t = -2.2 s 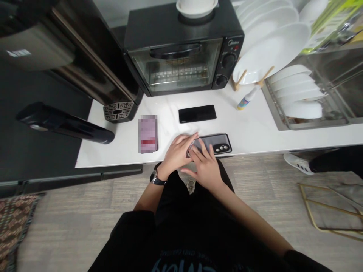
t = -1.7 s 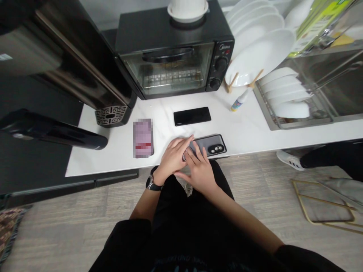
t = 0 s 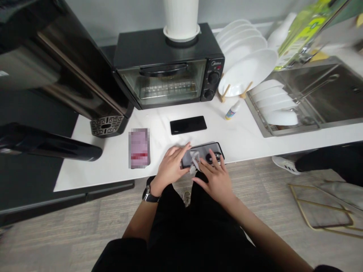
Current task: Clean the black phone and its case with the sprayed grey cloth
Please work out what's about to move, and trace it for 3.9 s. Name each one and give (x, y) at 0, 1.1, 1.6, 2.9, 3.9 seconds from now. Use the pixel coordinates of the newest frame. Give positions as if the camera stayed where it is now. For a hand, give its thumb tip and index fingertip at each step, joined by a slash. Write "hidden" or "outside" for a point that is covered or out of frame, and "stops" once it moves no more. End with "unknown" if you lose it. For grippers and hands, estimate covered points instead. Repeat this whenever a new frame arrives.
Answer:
grey cloth: (195, 162) (191, 162) (186, 162) (219, 153) (203, 155)
left hand: (188, 167)/(191, 142) (186, 166)/(191, 142) (185, 165)/(192, 142) (195, 168)/(194, 140) (192, 166)/(192, 141)
right hand: (192, 178)/(194, 161) (188, 177)/(190, 160) (180, 176)/(182, 160) (215, 163)/(217, 150) (201, 167)/(203, 152)

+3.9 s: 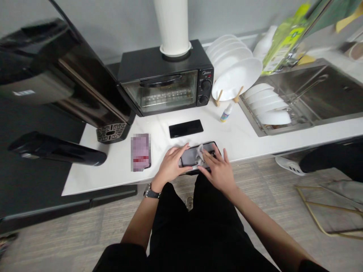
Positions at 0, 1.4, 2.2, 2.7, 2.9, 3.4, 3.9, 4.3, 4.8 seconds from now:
grey cloth: (201, 155) (186, 158) (212, 147) (194, 158) (215, 148) (215, 149) (213, 146) (212, 142) (196, 154)
right hand: (199, 166)/(200, 152) (179, 169)/(184, 154) (205, 159)/(209, 147) (194, 174)/(194, 162) (206, 161)/(212, 150) (208, 160)/(212, 148) (203, 160)/(207, 148) (199, 156)/(203, 144) (191, 166)/(195, 155)

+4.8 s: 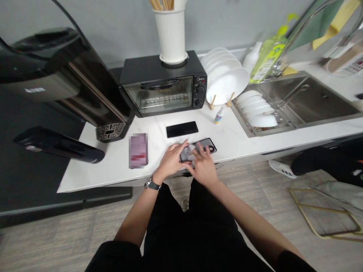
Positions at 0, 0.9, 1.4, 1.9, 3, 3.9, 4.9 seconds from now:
phone in a grey and black case: (198, 150) (195, 148) (196, 148) (195, 147) (194, 146) (192, 147) (189, 152)
grey cloth: (192, 153) (217, 139) (184, 152) (177, 157) (170, 151) (207, 139) (194, 148)
left hand: (188, 162)/(189, 140) (183, 153)/(183, 148) (182, 156)/(186, 156) (182, 155)/(186, 153) (180, 155)/(182, 158) (184, 151)/(186, 153) (183, 154)/(185, 157)
right hand: (187, 163)/(191, 154) (220, 145)/(216, 136) (193, 156)/(185, 149) (182, 157)/(176, 148) (172, 164)/(164, 153) (211, 141)/(205, 134) (199, 147)/(194, 143)

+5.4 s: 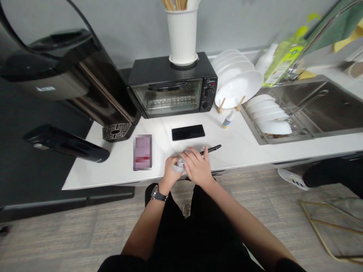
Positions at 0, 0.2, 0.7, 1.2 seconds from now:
grey cloth: (179, 165) (202, 150) (197, 147) (187, 155)
left hand: (183, 161)/(183, 166) (187, 156)/(190, 157) (189, 157)/(190, 159) (185, 158)/(187, 160)
right hand: (184, 161)/(180, 154) (212, 147)/(207, 143) (209, 149)/(204, 149) (197, 162)/(191, 151)

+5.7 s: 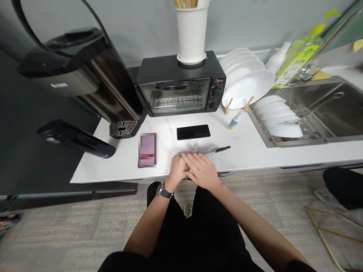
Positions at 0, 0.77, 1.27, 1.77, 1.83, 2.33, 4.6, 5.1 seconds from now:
grey cloth: (202, 151) (184, 162) (176, 157) (177, 162) (181, 163) hidden (190, 153) (188, 160)
right hand: (185, 170)/(183, 154) (184, 157)/(185, 154) (177, 161)/(176, 154) (179, 157)/(179, 154) (183, 157)/(183, 154) (182, 157)/(180, 151) (189, 161)/(190, 146) (186, 160)/(186, 149)

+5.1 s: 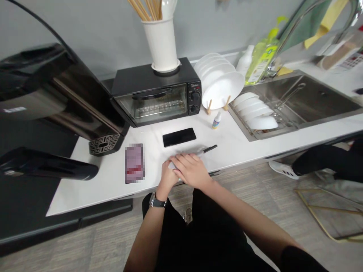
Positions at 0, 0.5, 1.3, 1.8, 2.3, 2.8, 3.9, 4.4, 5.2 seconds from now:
phone in a grey and black case: hidden hidden (189, 158) (194, 153) (196, 153) (198, 148) (191, 149) stops
grey cloth: (177, 167) (190, 158) (212, 144) (206, 147) (206, 148) (207, 149) (183, 145) (179, 147) (188, 144)
right hand: (175, 168)/(174, 157) (175, 165)/(174, 156) (190, 151)/(187, 151) (187, 153)/(184, 151) (173, 168)/(174, 159) (216, 140)/(195, 134) (181, 146)/(189, 139) (178, 147)/(181, 145) (182, 144)/(190, 136)

